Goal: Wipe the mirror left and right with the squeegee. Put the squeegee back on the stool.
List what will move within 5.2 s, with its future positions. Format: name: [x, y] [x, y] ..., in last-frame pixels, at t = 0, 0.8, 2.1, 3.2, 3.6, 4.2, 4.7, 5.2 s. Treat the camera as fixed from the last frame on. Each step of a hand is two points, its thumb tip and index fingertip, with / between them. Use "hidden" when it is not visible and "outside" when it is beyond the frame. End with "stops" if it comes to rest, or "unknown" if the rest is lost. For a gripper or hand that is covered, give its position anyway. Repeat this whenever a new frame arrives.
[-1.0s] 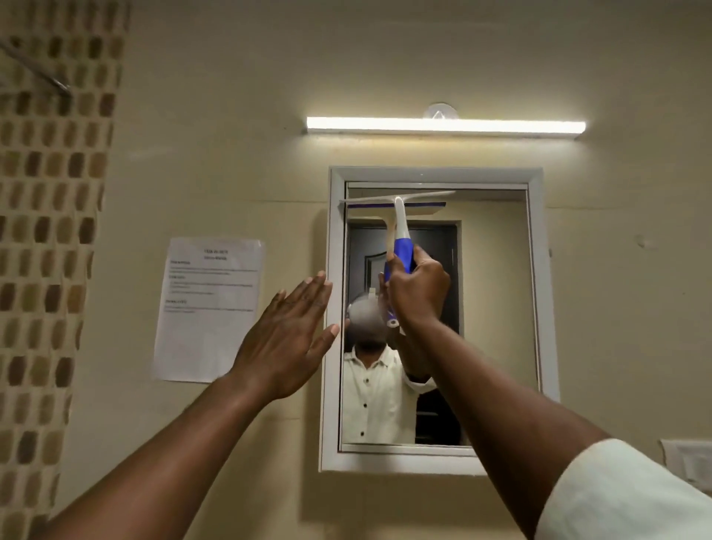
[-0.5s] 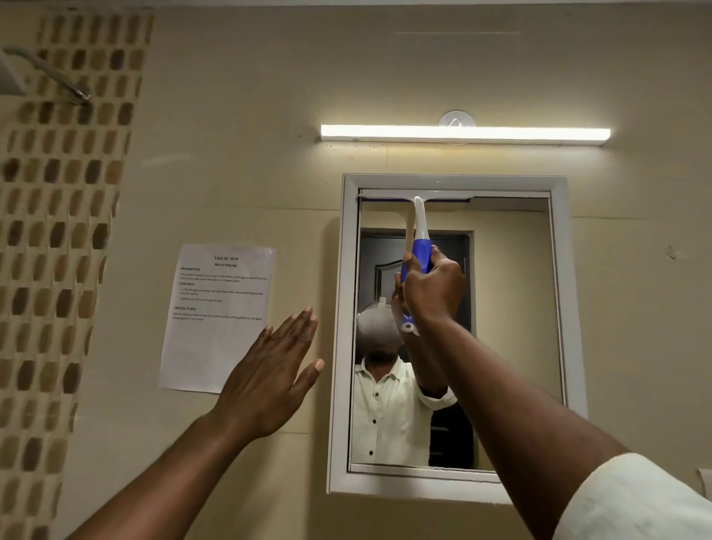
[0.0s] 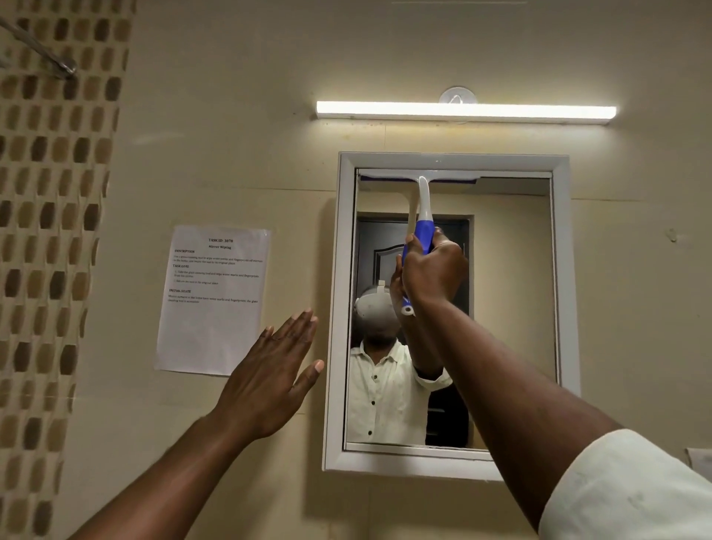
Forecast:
white and blue squeegee: [425, 222] [409, 376] [406, 539] outside outside outside outside outside
left hand: [318, 363]/[316, 310] [342, 411]/[336, 359] outside outside outside outside outside outside
right hand: [412, 233]/[432, 228] [398, 390]/[414, 381] outside outside outside outside outside outside

